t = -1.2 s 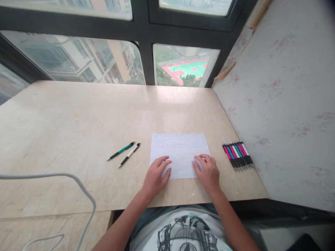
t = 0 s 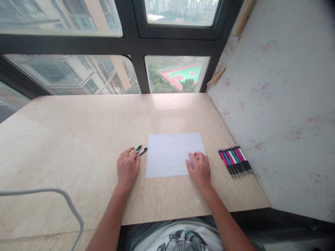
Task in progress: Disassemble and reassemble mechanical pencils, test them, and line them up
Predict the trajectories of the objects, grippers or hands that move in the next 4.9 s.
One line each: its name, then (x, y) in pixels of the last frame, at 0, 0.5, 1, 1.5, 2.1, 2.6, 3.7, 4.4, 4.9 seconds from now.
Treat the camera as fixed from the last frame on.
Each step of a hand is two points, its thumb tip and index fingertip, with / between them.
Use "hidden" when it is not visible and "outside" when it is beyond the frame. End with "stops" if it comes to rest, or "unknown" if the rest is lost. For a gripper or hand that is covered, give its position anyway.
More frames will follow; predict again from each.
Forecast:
white pen barrel with black clip: (140, 153) (152, 159) (154, 167) (153, 173) (153, 172) (153, 172) (150, 170) (143, 166) (141, 166)
small silver pen tip: hidden (168, 175) hidden hidden hidden (176, 175) (178, 168) (170, 158) (166, 153)
black rubber grip sleeve: hidden (162, 169) (168, 171) (170, 174) (169, 175) (168, 174) (164, 170) (157, 165) (155, 165)
left hand: (138, 156)/(139, 153) (155, 161)/(154, 154) (162, 171)/(163, 168) (167, 176)/(169, 174) (166, 175)/(168, 172) (164, 175)/(166, 172) (162, 171)/(164, 168) (155, 166)/(157, 163) (154, 166)/(156, 163)
right hand: (189, 161)/(189, 155) (186, 164)/(181, 163) (176, 169)/(176, 180) (176, 170)/(177, 183) (174, 175)/(173, 178) (174, 177)/(175, 172) (179, 169)/(179, 168) (172, 160)/(170, 160) (167, 155)/(166, 155)

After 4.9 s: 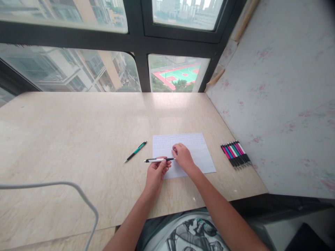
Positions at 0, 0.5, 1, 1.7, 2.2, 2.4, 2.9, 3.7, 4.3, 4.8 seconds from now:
white pen barrel with black clip: (155, 160) (159, 161) (155, 159) (158, 160) (162, 162) stops
black rubber grip sleeve: (169, 159) (173, 162) (182, 156) (177, 152) stops
black front barrel tube: hidden hidden (169, 158) (172, 159) (175, 161) (176, 161) (177, 163) (177, 162) (177, 162) (181, 159)
right hand: (174, 151)/(173, 151) (176, 160)/(175, 167) (185, 159)/(184, 158) (180, 154)/(177, 160) (178, 161)/(177, 167) (177, 164)/(176, 161) (178, 164)/(178, 159) (179, 163)/(178, 161) (180, 160)/(178, 162) (184, 161)/(181, 159)

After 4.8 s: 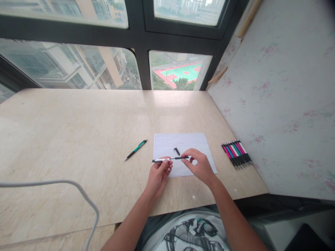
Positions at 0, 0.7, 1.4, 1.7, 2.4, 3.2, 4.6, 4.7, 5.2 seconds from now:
black front barrel tube: (181, 158) (182, 149) (179, 152) stops
thin black pen refill: (172, 158) (174, 158) (176, 160) (178, 158) (177, 160) (178, 160) (181, 153) stops
tiny metal spring: hidden hidden hidden hidden (184, 160) hidden (171, 160) (177, 156) (185, 150)
right hand: (184, 160)/(182, 158) (185, 150)/(184, 150) (182, 162)/(180, 163) (186, 160)/(185, 161) (186, 160)/(185, 162) (180, 161)/(177, 162) (175, 159)/(172, 161) (180, 156)/(177, 157) (187, 152)/(183, 151)

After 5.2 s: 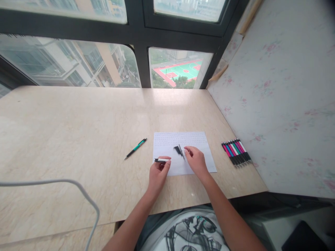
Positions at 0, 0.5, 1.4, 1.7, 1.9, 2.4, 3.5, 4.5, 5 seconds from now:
white pen barrel with black clip: (162, 160) (171, 160) (187, 150) stops
left hand: (170, 162)/(170, 160) (173, 167)/(173, 169) (177, 169)/(178, 172) (176, 169)/(178, 173) (176, 169)/(178, 173) (177, 169)/(178, 174) stops
right hand: (187, 150)/(183, 150) (173, 163)/(171, 161) (189, 151)/(188, 152) (200, 150)/(197, 156) (201, 152)/(198, 158) (196, 154)/(195, 161) (195, 154)/(195, 160) stops

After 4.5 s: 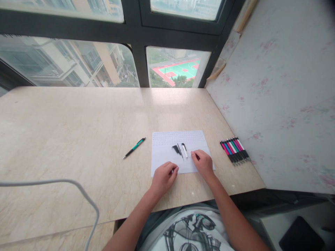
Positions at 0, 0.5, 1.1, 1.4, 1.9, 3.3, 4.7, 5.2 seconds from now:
white pen barrel with black clip: (185, 150) (185, 150) (185, 148) (174, 152) (164, 155) (163, 156) (160, 154) (160, 154)
left hand: (177, 169)/(178, 173) (177, 170)/(178, 173) (177, 169)/(179, 172) (177, 167)/(178, 164) (169, 159)/(169, 163) (166, 158)/(168, 158) (160, 156)/(162, 156) (162, 156)/(164, 155)
right hand: (193, 153)/(194, 159) (192, 152)/(193, 158) (188, 153)/(189, 155) (180, 157)/(180, 159) (177, 162)/(175, 161) (173, 161)/(171, 161) (186, 155)/(187, 157) (186, 155)/(187, 156)

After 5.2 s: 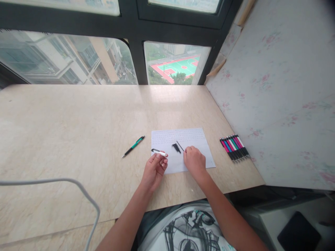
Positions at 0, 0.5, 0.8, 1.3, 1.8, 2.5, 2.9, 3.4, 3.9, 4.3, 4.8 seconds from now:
thin black pen refill: (181, 147) (183, 152) (180, 157) (180, 157) (177, 158) (175, 157) (175, 158) (173, 156) (173, 155) (173, 156) (171, 152)
tiny metal spring: hidden hidden hidden hidden hidden hidden hidden hidden (181, 145) (183, 148) (180, 152)
right hand: (186, 153)/(186, 154) (189, 157)/(187, 156) (189, 159)/(186, 160) (188, 159)/(185, 160) (186, 160)/(182, 160) (182, 159)/(179, 154) (184, 155)/(179, 154) (183, 150)/(177, 144) (183, 147)/(180, 146) (184, 149)/(181, 151) (184, 154)/(181, 154)

